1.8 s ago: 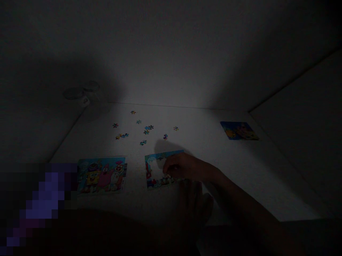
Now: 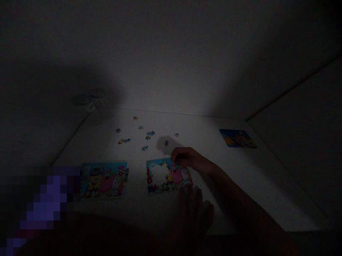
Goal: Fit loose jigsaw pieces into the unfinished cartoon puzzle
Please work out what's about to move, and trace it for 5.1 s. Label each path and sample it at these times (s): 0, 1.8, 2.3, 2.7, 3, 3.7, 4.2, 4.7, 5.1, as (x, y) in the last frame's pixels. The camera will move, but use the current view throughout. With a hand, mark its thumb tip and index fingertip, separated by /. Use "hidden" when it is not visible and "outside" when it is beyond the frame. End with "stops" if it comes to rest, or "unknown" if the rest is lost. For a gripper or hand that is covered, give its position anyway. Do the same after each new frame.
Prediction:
yellow jigsaw piece: (121, 142) (121, 142) (121, 142) (120, 144) (168, 150) (176, 152) (177, 147) stops
right hand: (175, 162)/(172, 161) (149, 138)/(147, 136) (120, 143)/(123, 142) (122, 145)/(124, 145) (169, 148)/(169, 146) (178, 150)/(174, 150) (180, 143)/(176, 141) (179, 139)/(175, 138) (179, 140)/(179, 138)

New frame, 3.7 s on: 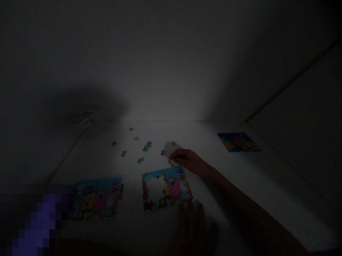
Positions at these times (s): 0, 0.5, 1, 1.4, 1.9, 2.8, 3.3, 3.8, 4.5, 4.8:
pale multicolored jigsaw piece: (174, 143) (174, 143) (172, 146) (173, 149) (172, 151) (162, 183) (161, 182) (163, 187) hidden hidden
left hand: (211, 237)/(214, 221) (212, 226)/(212, 216) (213, 236)/(215, 221) (211, 237)/(216, 221) (212, 240)/(216, 222) (212, 242)/(214, 221) (212, 242)/(214, 222) (212, 247)/(215, 223) (212, 242)/(214, 221) (212, 242)/(215, 222)
right hand: (175, 160)/(170, 160) (176, 152)/(172, 150) (175, 148)/(171, 147) (175, 150)/(176, 146) (174, 152)/(174, 151) (167, 182)/(160, 186) (167, 184)/(161, 188) (166, 186)/(160, 188) (171, 179)/(165, 177) (178, 159)/(174, 153)

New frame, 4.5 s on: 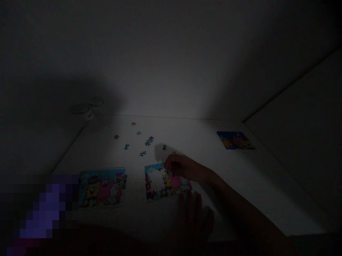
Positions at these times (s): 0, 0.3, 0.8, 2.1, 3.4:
yellow jigsaw piece: (174, 153) (175, 153) (174, 154) (164, 167) (163, 167)
right hand: (173, 171)/(167, 169) (179, 153)/(176, 148) (175, 155)/(175, 155) (166, 170)/(162, 168) (165, 165)/(161, 165)

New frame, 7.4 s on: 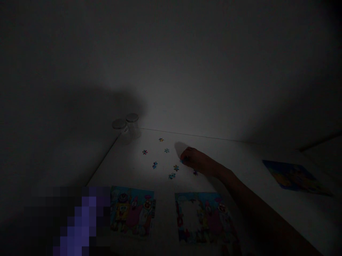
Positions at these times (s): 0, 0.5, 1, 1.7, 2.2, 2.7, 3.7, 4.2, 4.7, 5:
light blue jigsaw piece: (183, 160) (182, 161) (205, 205) (207, 205) (207, 200) (218, 169) stops
purple and blue jigsaw piece: (195, 172) (195, 172) (195, 172) (195, 172) (195, 172) (195, 172) (199, 179) (196, 201) (196, 202) (196, 204)
right hand: (184, 162)/(181, 162) (184, 163)/(182, 162) (206, 203)/(197, 204) (201, 193)/(196, 201) (206, 199)/(201, 198) (221, 167)/(218, 165) (199, 181)/(201, 178) (199, 203)/(195, 204) (199, 202)/(194, 204) (199, 204)/(194, 207)

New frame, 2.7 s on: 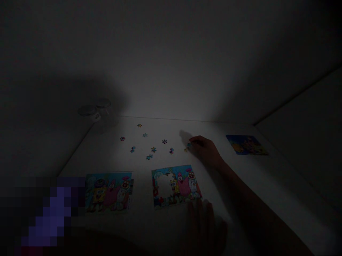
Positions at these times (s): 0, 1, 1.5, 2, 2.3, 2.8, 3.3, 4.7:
purple and blue jigsaw piece: (172, 151) (174, 156) (169, 173) (169, 174) (169, 175) (170, 174) (170, 173) hidden
left hand: (218, 234)/(223, 220) (221, 237)/(224, 221) (224, 242)/(223, 221) (219, 243)/(223, 222) (219, 241)/(223, 222) (220, 242)/(224, 222) (218, 237)/(223, 220) (218, 235)/(224, 220)
right hand: (192, 143)/(190, 143) (174, 157)/(176, 155) (171, 174)/(168, 175) (171, 174)/(167, 176) (172, 175)/(167, 178) (171, 177)/(169, 177) (173, 172)/(169, 174) (189, 146)/(187, 144)

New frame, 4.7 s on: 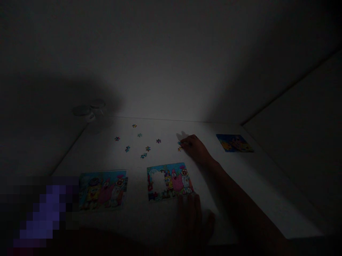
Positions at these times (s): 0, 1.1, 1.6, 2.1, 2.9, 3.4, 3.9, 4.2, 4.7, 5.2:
yellow jigsaw piece: (180, 149) (179, 149) (173, 161) (162, 183) (164, 181) (164, 180) (165, 188) (165, 187) (166, 185) (163, 181)
left hand: (208, 227)/(213, 212) (210, 225)/(211, 212) (211, 228)/(211, 212) (207, 230)/(211, 212) (206, 234)/(212, 214) stops
right hand: (181, 145)/(180, 143) (180, 151)/(179, 149) (174, 163)/(167, 161) (164, 189)/(163, 187) (165, 186)/(164, 186) (164, 182)/(164, 182) (164, 186)/(162, 187) (165, 182)/(160, 184) (170, 189)/(165, 188) (166, 181)/(160, 181)

